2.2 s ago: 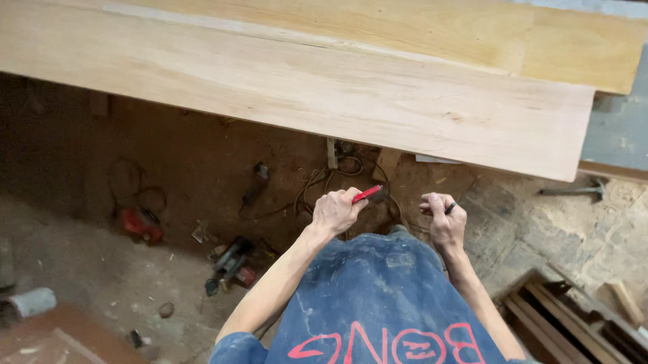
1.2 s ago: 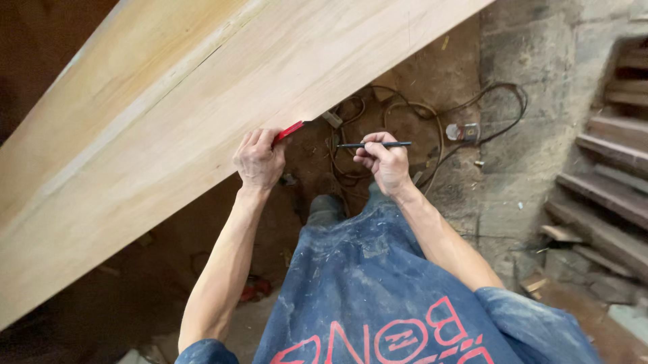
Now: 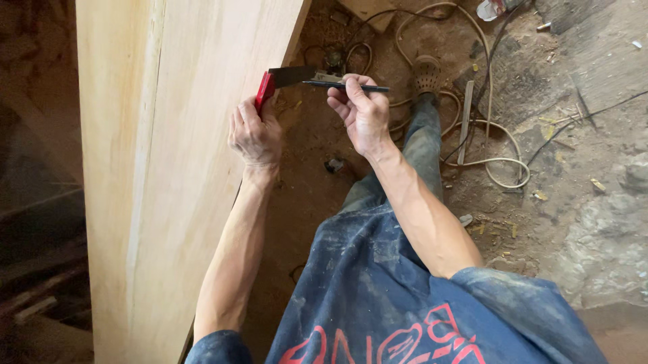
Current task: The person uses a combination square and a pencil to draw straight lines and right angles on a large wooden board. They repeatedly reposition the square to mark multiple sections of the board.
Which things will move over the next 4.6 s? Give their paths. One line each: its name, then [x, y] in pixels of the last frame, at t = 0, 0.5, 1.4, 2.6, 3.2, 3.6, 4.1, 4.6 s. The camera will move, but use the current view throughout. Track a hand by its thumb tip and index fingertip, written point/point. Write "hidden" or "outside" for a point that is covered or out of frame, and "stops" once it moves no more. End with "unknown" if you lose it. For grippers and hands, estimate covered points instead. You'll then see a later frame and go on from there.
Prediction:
red-handled metal square: [268, 83] [268, 84] [271, 83] [272, 73] stops
black pencil: [346, 86] [334, 77] [340, 58] [350, 71] [348, 73] [343, 73] [342, 64] [329, 64]
right hand: [355, 79]/[348, 81] [343, 71]/[340, 73] [348, 55]/[345, 55] [361, 66]/[357, 65] [361, 67]/[354, 67] [356, 66]/[350, 67] [350, 59]/[344, 58] [324, 61]/[323, 58]

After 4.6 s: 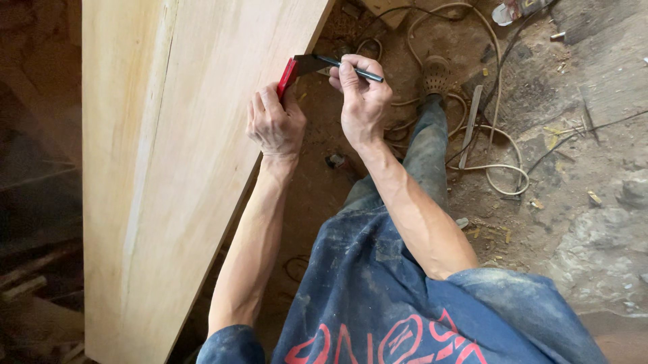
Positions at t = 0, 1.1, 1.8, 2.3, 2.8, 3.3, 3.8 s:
red-handled metal square: [292, 70] [293, 75] [294, 249] [321, 323] [220, 292] [200, 273] [208, 261]
black pencil: [349, 68] [362, 72] [347, 171] [351, 202] [315, 201] [264, 259] [263, 260]
left hand: [292, 83]/[279, 86] [293, 86]/[282, 91] [302, 254]/[300, 257] [330, 325]/[330, 330] [228, 298]/[222, 303] [199, 281]/[192, 283] [208, 267]/[202, 268]
right hand: [345, 65]/[343, 60] [372, 63]/[367, 60] [342, 164]/[344, 164] [343, 197]/[344, 197] [310, 196]/[312, 200] [266, 255]/[264, 254] [269, 258]/[266, 255]

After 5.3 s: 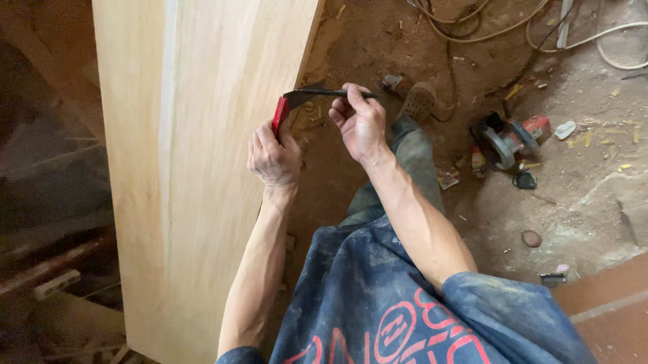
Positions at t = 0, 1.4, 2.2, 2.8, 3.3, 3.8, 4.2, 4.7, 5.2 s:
black pencil: [338, 93] [364, 93] [356, 92] [348, 87] [347, 84] [342, 82] [347, 81] [351, 80] [342, 83]
left hand: [281, 121]/[274, 121] [287, 109]/[276, 109] stops
right hand: [356, 89]/[348, 90] [380, 86]/[375, 88] [370, 83]/[363, 87] [366, 79]/[360, 82] [362, 78]/[355, 81] [357, 76]/[350, 79] [358, 77]/[354, 78] [362, 72]/[358, 74] [341, 75]/[341, 78]

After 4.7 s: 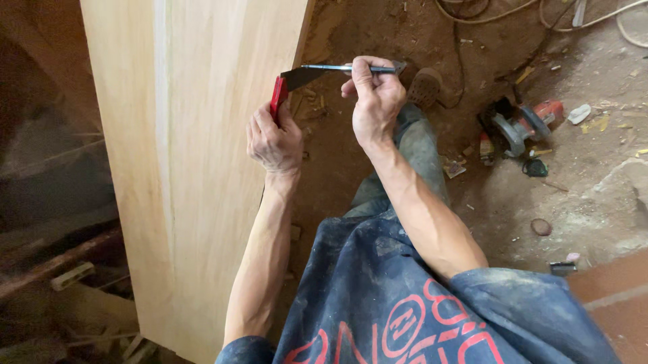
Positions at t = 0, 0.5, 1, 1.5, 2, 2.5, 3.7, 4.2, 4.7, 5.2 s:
red-handled metal square: [280, 89] [281, 88] [277, 148] [307, 266] [292, 275] [228, 289] [254, 292] [237, 281] [238, 275] [238, 275]
black pencil: [349, 68] [340, 71] [363, 106] [335, 163] [321, 180] [287, 222] [292, 214] [313, 259] [290, 268] [285, 266]
left hand: [284, 100]/[272, 102] [282, 102]/[274, 103] [281, 159]/[272, 161] [315, 271]/[312, 275] [301, 279]/[296, 285] [230, 296]/[223, 298] [251, 299]/[246, 298] [237, 287]/[231, 288] [240, 280]/[232, 282] [241, 279]/[232, 281]
right hand: [361, 59]/[357, 61] [339, 63]/[339, 66] [371, 91]/[372, 95] [325, 159]/[333, 157] [308, 171]/[318, 174] [282, 208]/[286, 213] [288, 212]/[287, 200] [338, 259]/[324, 259] [302, 268]/[295, 265] [295, 265]/[290, 263]

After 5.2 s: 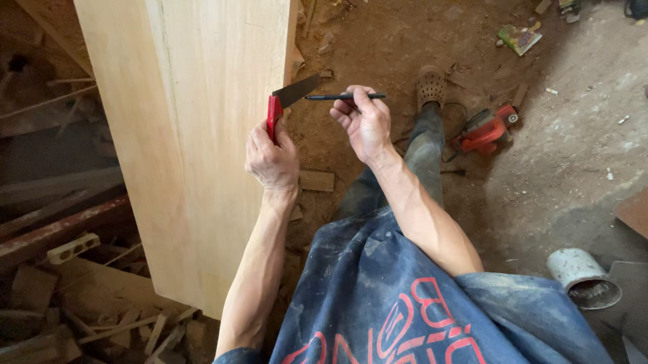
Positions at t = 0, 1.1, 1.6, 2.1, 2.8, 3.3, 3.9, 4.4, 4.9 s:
black pencil: [345, 97] [336, 87] [330, 85] [327, 83] [357, 80] [351, 82] [341, 78] [340, 77] [334, 73]
right hand: [362, 88]/[352, 91] [354, 80]/[344, 82] [349, 78]/[339, 81] [335, 78]/[329, 83] [375, 68]/[367, 75] [368, 69]/[361, 76] [359, 65]/[351, 72] [360, 65]/[352, 72] [355, 61]/[346, 67]

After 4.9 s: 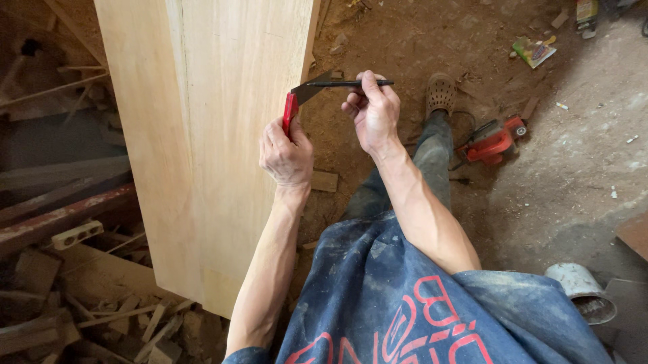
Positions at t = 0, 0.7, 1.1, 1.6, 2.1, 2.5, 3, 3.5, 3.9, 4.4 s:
red-handled metal square: [293, 104] [293, 108] [294, 103] [293, 113] [325, 262] [299, 248] [261, 249] [263, 252] stops
black pencil: [350, 84] [342, 84] [344, 78] [374, 78] [328, 209] [299, 242] [252, 242] [253, 254] [256, 256] [257, 258]
left hand: [294, 115]/[285, 117] [296, 115]/[287, 117] [295, 116]/[287, 119] [296, 126]/[286, 132] [336, 262]/[335, 259] [320, 240]/[311, 238] [268, 244]/[273, 262] [254, 225]/[272, 248] [255, 232]/[274, 250] [256, 231]/[274, 254]
right hand: [372, 73]/[362, 78] [358, 72]/[349, 78] [367, 65]/[357, 70] [397, 48]/[387, 64] [328, 229]/[341, 217] [304, 250]/[299, 242] [261, 245]/[259, 236] [265, 252]/[259, 244] [265, 256]/[261, 248] [267, 258]/[262, 251]

